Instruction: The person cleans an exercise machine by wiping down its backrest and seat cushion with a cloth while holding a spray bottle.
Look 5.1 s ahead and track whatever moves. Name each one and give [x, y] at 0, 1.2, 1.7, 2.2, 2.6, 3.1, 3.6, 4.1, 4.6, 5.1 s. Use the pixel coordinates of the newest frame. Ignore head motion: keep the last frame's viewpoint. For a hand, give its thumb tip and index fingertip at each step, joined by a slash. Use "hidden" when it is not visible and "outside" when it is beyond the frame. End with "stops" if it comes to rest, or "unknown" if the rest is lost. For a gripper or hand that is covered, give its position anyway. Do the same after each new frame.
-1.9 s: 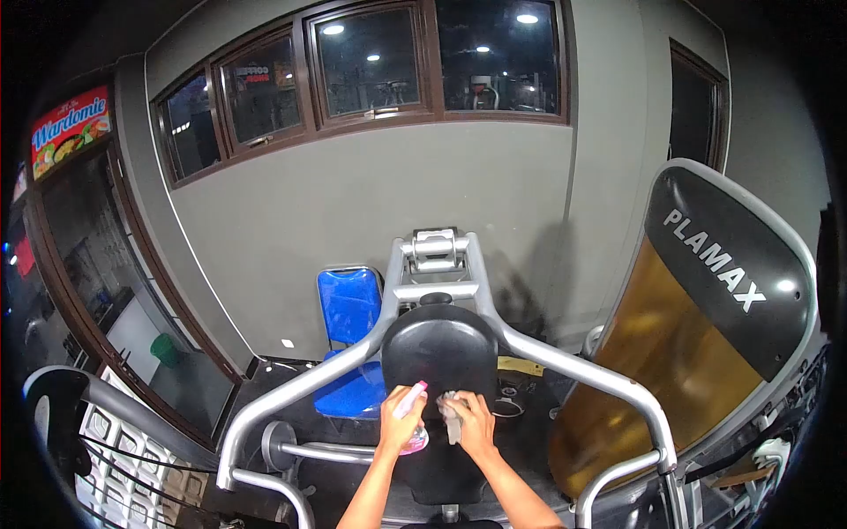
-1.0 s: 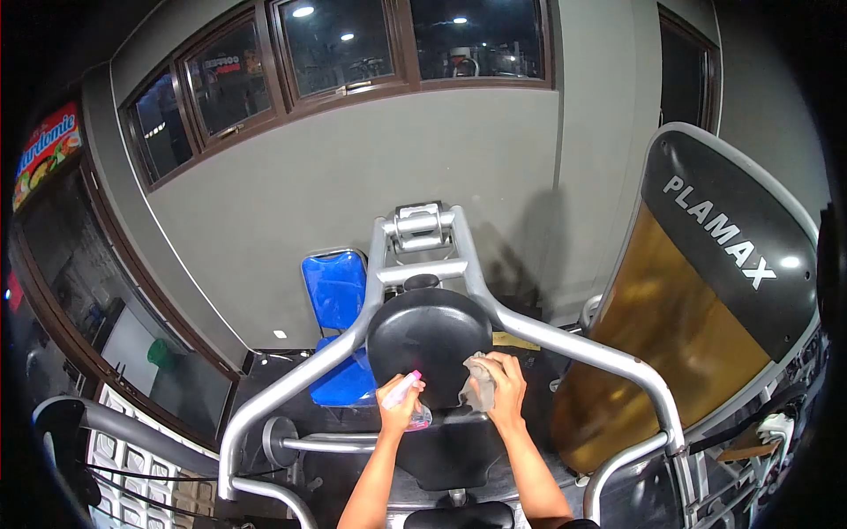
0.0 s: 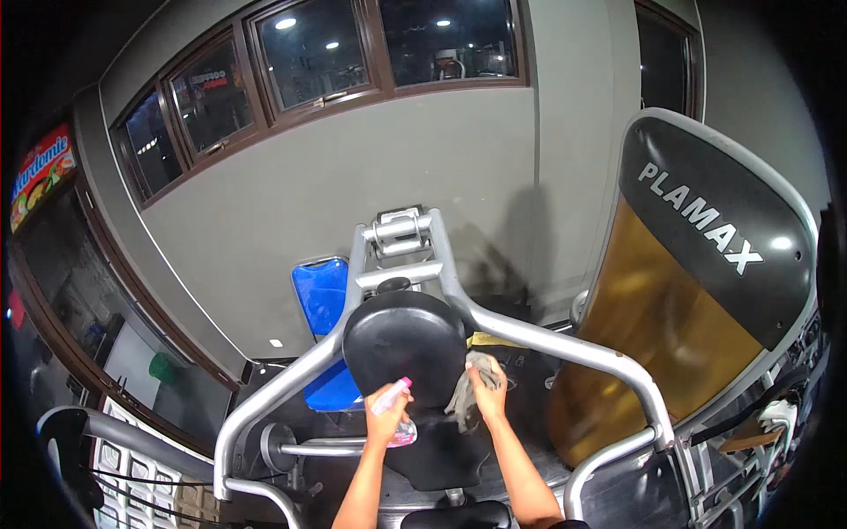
pink spray bottle: [397, 418] [436, 434] [427, 433] [426, 410] [425, 411] [423, 425] [419, 452] [395, 458] [373, 451] [358, 431]
gray cleaning cloth: [472, 385] [485, 400] [470, 405] [480, 399] [482, 392] [479, 397] [461, 403] [438, 409] [425, 401] [419, 408]
left hand: [406, 393]/[409, 393] [444, 406]/[443, 407] [433, 405]/[435, 406] [439, 395]/[440, 398] [437, 396]/[439, 400] [434, 403]/[437, 406] [426, 428]/[429, 425] [399, 430]/[403, 429] [384, 426]/[390, 426] [376, 409]/[374, 418]
right hand: [469, 367]/[473, 359] [478, 393]/[485, 384] [468, 399]/[474, 392] [477, 388]/[480, 385] [475, 384]/[478, 382] [467, 395]/[475, 388] [455, 404]/[458, 391] [434, 407]/[431, 391] [422, 398]/[421, 382] [415, 406]/[417, 394]

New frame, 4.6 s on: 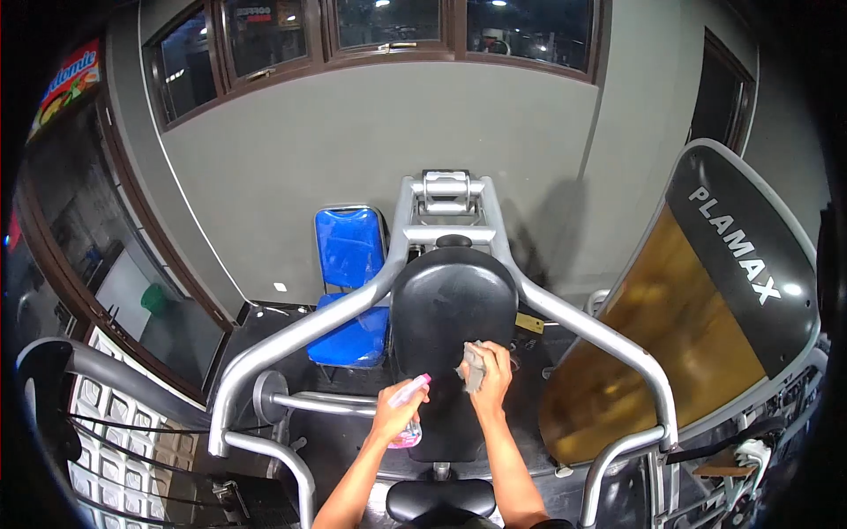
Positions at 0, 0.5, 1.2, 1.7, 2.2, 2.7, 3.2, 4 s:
pink spray bottle: [406, 415] [394, 392] [358, 373] [353, 369] [353, 365] [349, 358] [347, 354] [340, 347]
gray cleaning cloth: [472, 366] [462, 374] [429, 384] [421, 383] [399, 381] [390, 375] [373, 368] [376, 394]
left hand: [424, 389]/[427, 390] [421, 369]/[413, 379] [383, 358]/[384, 360] [377, 352]/[375, 356] [375, 349]/[375, 351] [367, 340]/[364, 345] [359, 331]/[363, 330] [351, 323]/[354, 320]
right hand: [467, 364]/[474, 346] [457, 371]/[465, 358] [425, 382]/[429, 366] [417, 381]/[417, 366] [399, 381]/[396, 363] [390, 372]/[384, 353] [384, 367]/[369, 350] [374, 389]/[381, 376]

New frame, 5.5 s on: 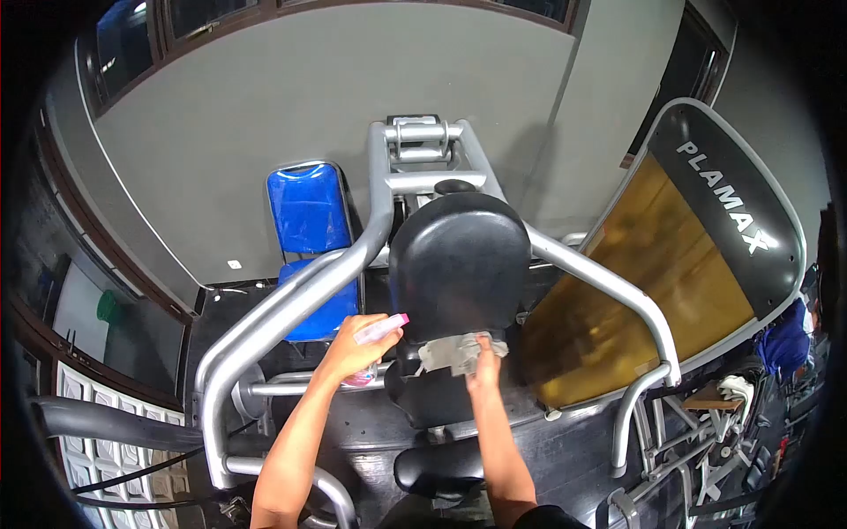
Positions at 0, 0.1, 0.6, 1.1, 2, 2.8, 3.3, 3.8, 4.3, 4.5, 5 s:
pink spray bottle: [369, 352] [373, 353] [412, 371] [460, 371] [468, 399] [475, 390] [454, 387] [440, 385] stops
gray cleaning cloth: [457, 353] [448, 356] [466, 352] [488, 349] [523, 323] [528, 380] [523, 382] [499, 342] [503, 346] [488, 354] [509, 350]
left hand: [399, 335]/[396, 336] [405, 336]/[402, 337] [440, 345]/[438, 346] [475, 345]/[473, 341] [483, 375]/[481, 371] [492, 362]/[485, 367] [472, 356]/[467, 359] [455, 365]/[457, 364] stops
right hand: [476, 336]/[477, 332] [459, 339]/[466, 332] [483, 334]/[484, 328] [503, 335]/[500, 334] [522, 310]/[524, 310] [533, 364]/[527, 358] [533, 368]/[528, 368] [498, 348]/[503, 331] [503, 349]/[505, 327] [497, 362]/[492, 342] [506, 341]/[512, 342]

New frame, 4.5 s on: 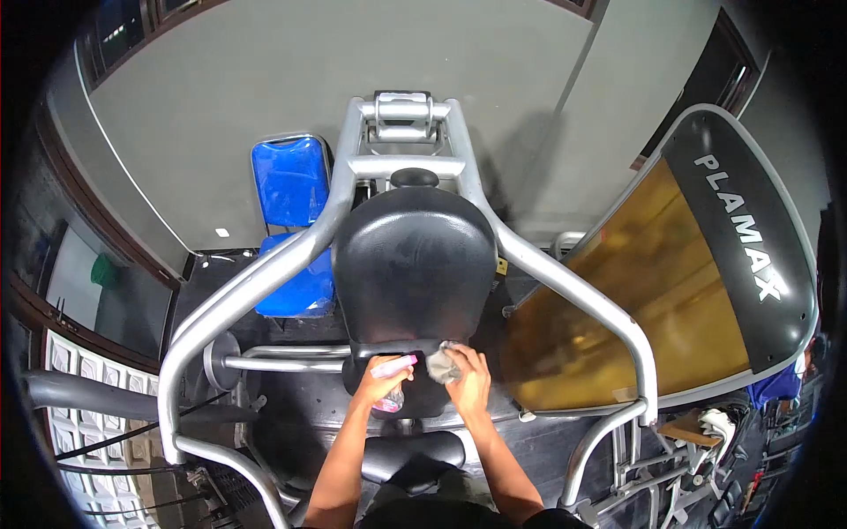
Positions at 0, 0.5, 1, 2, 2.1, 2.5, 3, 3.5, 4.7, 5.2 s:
pink spray bottle: [389, 386] [389, 388] [392, 387] [360, 400] [355, 407] [346, 399] [360, 409] [353, 404] [351, 416] [356, 418]
gray cleaning cloth: [443, 364] [471, 359] [476, 358] [427, 367] [448, 363] [411, 371] [395, 375] [375, 379] [378, 379] [366, 376]
left hand: [409, 371]/[412, 369] [407, 372]/[411, 369] [408, 369]/[411, 371] [381, 373]/[381, 372] [374, 378]/[377, 377] [358, 362]/[359, 360] [365, 370]/[364, 363] [357, 362]/[358, 360] [356, 381]/[361, 375] [350, 383]/[355, 370]
right hand: [453, 373]/[449, 351] [469, 350]/[477, 350] [473, 348]/[477, 355] [436, 372]/[430, 350] [450, 368]/[450, 348] [424, 371]/[419, 350] [407, 373]/[395, 352] [389, 379]/[374, 355] [392, 379]/[372, 362] [384, 374]/[359, 357]

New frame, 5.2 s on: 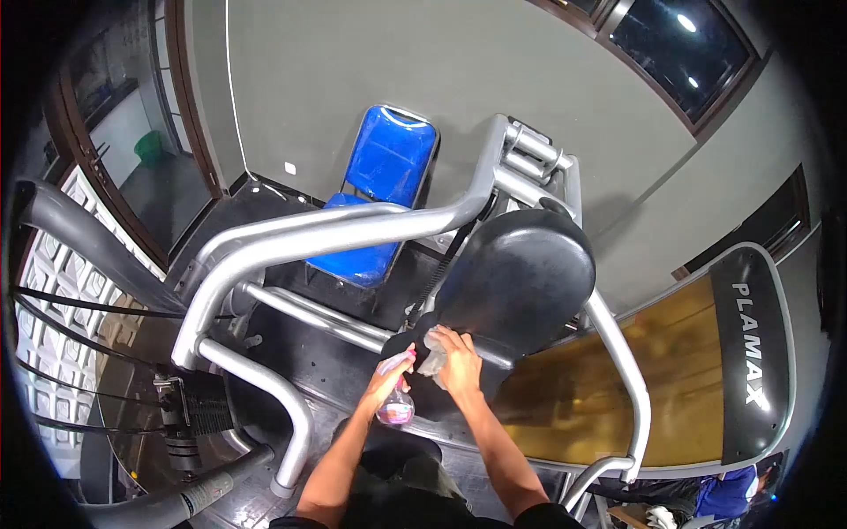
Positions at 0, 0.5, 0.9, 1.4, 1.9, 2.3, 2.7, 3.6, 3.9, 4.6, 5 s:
pink spray bottle: [396, 391] [388, 392] [378, 395] [371, 388] [379, 388] [389, 387] [394, 386] [408, 384] [407, 391] [428, 379] [440, 368]
gray cleaning cloth: [433, 354] [416, 353] [398, 345] [442, 365] [408, 364] [431, 358] [450, 366] [454, 378] [470, 371] [471, 375] [497, 376]
left hand: [410, 356]/[412, 347] [405, 362]/[408, 362] [390, 364]/[395, 365] [381, 357]/[386, 356] [389, 359]/[393, 361] [403, 359]/[406, 362] unknown
right hand: [448, 359]/[435, 335] [429, 346]/[421, 329] [413, 347]/[410, 340] [404, 358]/[404, 350] [423, 371]/[412, 354] [442, 362]/[437, 341] [459, 372]/[448, 351] [462, 384]/[456, 365] [474, 371]/[476, 353] [476, 377]/[482, 359] [498, 378]/[507, 363]

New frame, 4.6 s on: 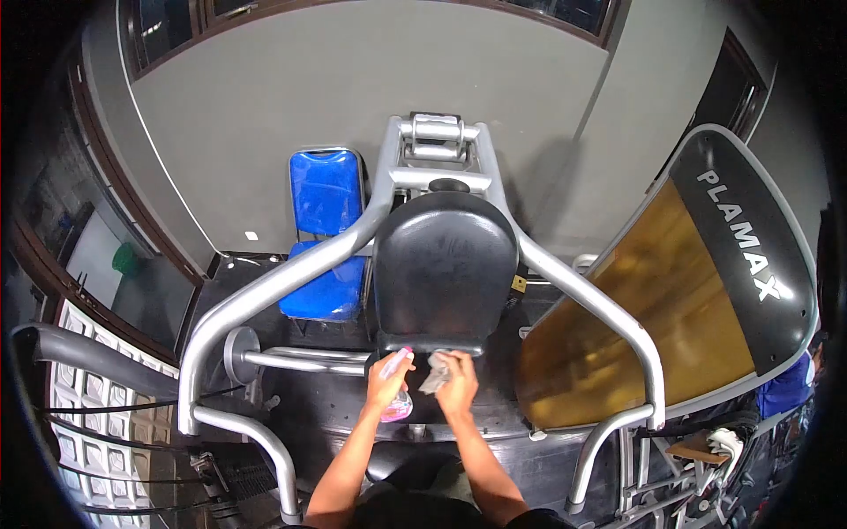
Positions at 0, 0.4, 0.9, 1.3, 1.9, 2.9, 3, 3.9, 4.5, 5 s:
pink spray bottle: [396, 389] [404, 375] [400, 377] [402, 376] [402, 376] [405, 376] [405, 376] [409, 374] [447, 376] [439, 379]
gray cleaning cloth: [437, 373] [464, 366] [479, 366] [458, 378] [475, 363] [485, 367] [482, 374] [490, 374] [488, 374] [482, 379]
left hand: [408, 356]/[410, 358] [428, 349]/[428, 355] [424, 351]/[426, 354] [424, 352]/[424, 357] [422, 352]/[422, 359] [419, 353]/[419, 363] [419, 352]/[419, 362] [420, 353]/[420, 361] [466, 360]/[463, 364] [461, 364]/[458, 369]
right hand: [445, 373]/[442, 355] [467, 367]/[469, 351] [474, 367]/[479, 349] [465, 380]/[457, 363] [479, 361]/[485, 342] [486, 364]/[495, 349] [488, 365]/[496, 354] [488, 368]/[493, 361] [488, 374]/[494, 362] [481, 375]/[490, 371]

